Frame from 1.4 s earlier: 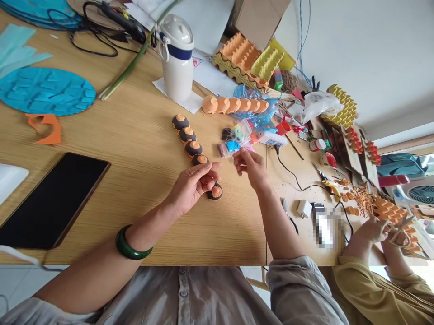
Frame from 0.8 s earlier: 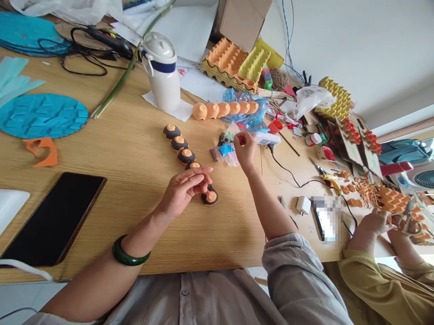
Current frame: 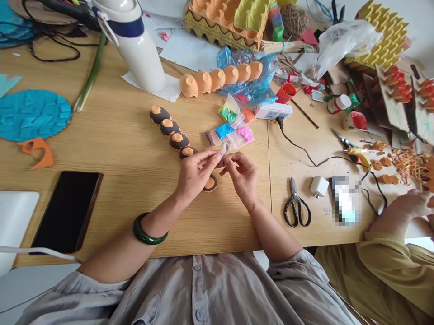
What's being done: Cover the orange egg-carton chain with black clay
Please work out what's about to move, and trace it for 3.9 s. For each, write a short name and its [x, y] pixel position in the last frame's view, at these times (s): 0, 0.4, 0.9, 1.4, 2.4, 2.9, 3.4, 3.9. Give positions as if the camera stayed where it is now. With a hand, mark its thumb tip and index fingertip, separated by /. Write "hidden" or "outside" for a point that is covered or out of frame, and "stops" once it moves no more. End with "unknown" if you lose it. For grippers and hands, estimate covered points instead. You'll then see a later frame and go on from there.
clear bag of black clay: [223, 151] [229, 151] [226, 152] [223, 148] [206, 151] [209, 155] stops
left hand: [225, 152]/[224, 155] [228, 157]/[228, 157] [220, 162]/[222, 163] [222, 152]/[213, 131] [206, 146]/[207, 160] [207, 149]/[207, 165] [206, 149]/[209, 162] [205, 147]/[209, 160]
right hand: [221, 158]/[222, 162] [223, 159]/[228, 156] [230, 159]/[226, 160] [234, 151]/[228, 158] [219, 164]/[214, 160] [213, 167]/[209, 168] [218, 163]/[210, 164] [216, 165]/[205, 165]

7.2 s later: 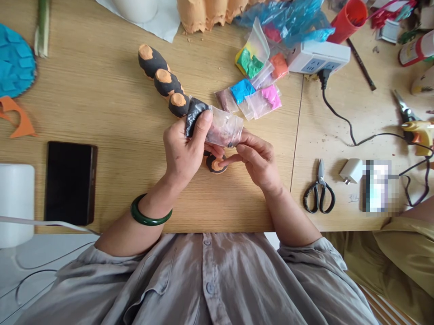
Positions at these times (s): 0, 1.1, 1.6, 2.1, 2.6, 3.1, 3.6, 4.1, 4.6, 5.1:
clear bag of black clay: [214, 124] [209, 120] [208, 120] [209, 120] [210, 120] [211, 118] [214, 122] [224, 134] [227, 139] [229, 135]
small piece of black clay: [231, 145] [235, 142] [242, 133] [245, 131] [245, 130] [248, 130] hidden hidden hidden hidden
right hand: [235, 145]/[226, 145] [237, 137]/[236, 139] [243, 128]/[244, 132] [251, 117]/[240, 133] [246, 126]/[244, 130] [250, 126]/[247, 128] [252, 124]/[244, 131] [238, 136]/[244, 148] [250, 126]/[250, 148] [253, 125]/[248, 149]

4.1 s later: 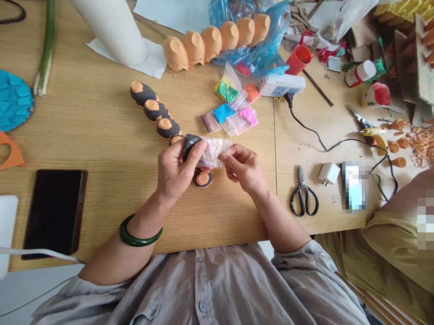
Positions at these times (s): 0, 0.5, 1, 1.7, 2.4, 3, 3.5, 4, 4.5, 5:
orange egg-carton chain with black clay: [171, 133] [171, 133] [171, 133] [171, 133] [171, 133] [171, 133] [171, 133] [181, 125] [185, 126] [176, 126]
clear bag of black clay: [207, 151] [210, 155] [211, 151] [206, 143] [219, 103] [208, 102] stops
left hand: [204, 139]/[205, 152] [209, 142]/[207, 155] [209, 140]/[207, 151] [200, 137]/[200, 149] [169, 139]/[173, 132] [176, 163]/[181, 159] [195, 183]/[189, 170] [203, 177]/[203, 177] [210, 184]/[206, 183] [204, 180]/[204, 177]
right hand: [218, 152]/[227, 162] [227, 143]/[232, 160] [229, 142]/[231, 161] [219, 149]/[223, 170] [230, 108]/[231, 120] [223, 148]/[229, 154] [212, 163]/[211, 165] [215, 165]/[214, 163] [215, 163]/[216, 162] [216, 169]/[220, 164]

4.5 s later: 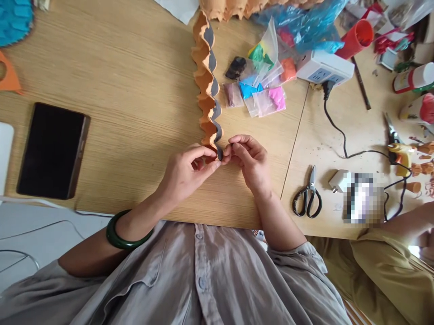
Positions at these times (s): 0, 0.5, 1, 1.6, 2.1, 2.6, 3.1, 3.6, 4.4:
orange egg-carton chain with black clay: [208, 88] [200, 85] [202, 88] [196, 91] [190, 88] [188, 86] [185, 88] [188, 86] [192, 85]
small piece of black clay: [231, 145] [240, 143] [230, 152] hidden hidden hidden hidden hidden hidden
left hand: [221, 163]/[216, 161] [218, 156]/[217, 153] [223, 146]/[223, 151] [226, 145]/[226, 148] [225, 143]/[223, 148] [222, 140]/[219, 148] [211, 137]/[212, 150] [217, 137]/[206, 156] [221, 145]/[205, 159]
right hand: [234, 140]/[232, 140] [236, 146]/[238, 142] [233, 155]/[230, 153] [232, 152]/[228, 151] [230, 153]/[223, 146] [240, 144]/[234, 132] [229, 147]/[223, 138] [232, 149]/[219, 140] [232, 148]/[217, 141]

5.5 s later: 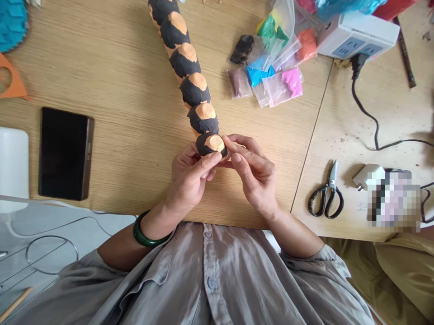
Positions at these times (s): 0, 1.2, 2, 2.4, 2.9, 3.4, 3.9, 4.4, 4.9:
orange egg-carton chain with black clay: [190, 76] [186, 77] [186, 81] [186, 82] [186, 83] [195, 78] [199, 74] [196, 78] [203, 88]
left hand: [226, 150]/[212, 158] [222, 147]/[218, 155] [217, 147]/[215, 152] [217, 144]/[213, 152] [204, 131]/[207, 150] [205, 143]/[209, 168] [215, 153]/[213, 173] [216, 157]/[214, 174] [212, 154]/[216, 169]
right hand: [231, 155]/[215, 142] [236, 146]/[223, 139] [235, 143]/[223, 140] [237, 143]/[224, 139] [234, 144]/[225, 138] [226, 144]/[217, 143] [219, 154]/[217, 151] [220, 153]/[216, 150] [229, 143]/[225, 155]

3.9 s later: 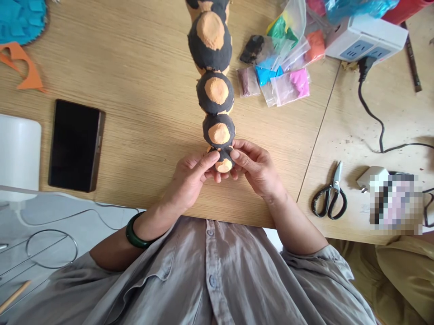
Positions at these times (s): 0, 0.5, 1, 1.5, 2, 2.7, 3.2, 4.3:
orange egg-carton chain with black clay: [214, 70] [210, 74] [217, 84] [227, 88] [225, 96] [234, 99] [239, 99] [232, 98]
left hand: [224, 149]/[221, 169] [226, 153]/[222, 170] [222, 149]/[223, 165] [231, 170]/[222, 169] [224, 175]/[208, 149] [225, 173]/[208, 150] [233, 182]/[221, 149] [237, 184]/[230, 155]
right hand: [230, 149]/[225, 148] [230, 148]/[224, 147] [240, 139]/[232, 152] [237, 149]/[232, 153] [228, 160]/[224, 148] [225, 161]/[222, 151] [228, 158]/[221, 146] [224, 167]/[223, 151]

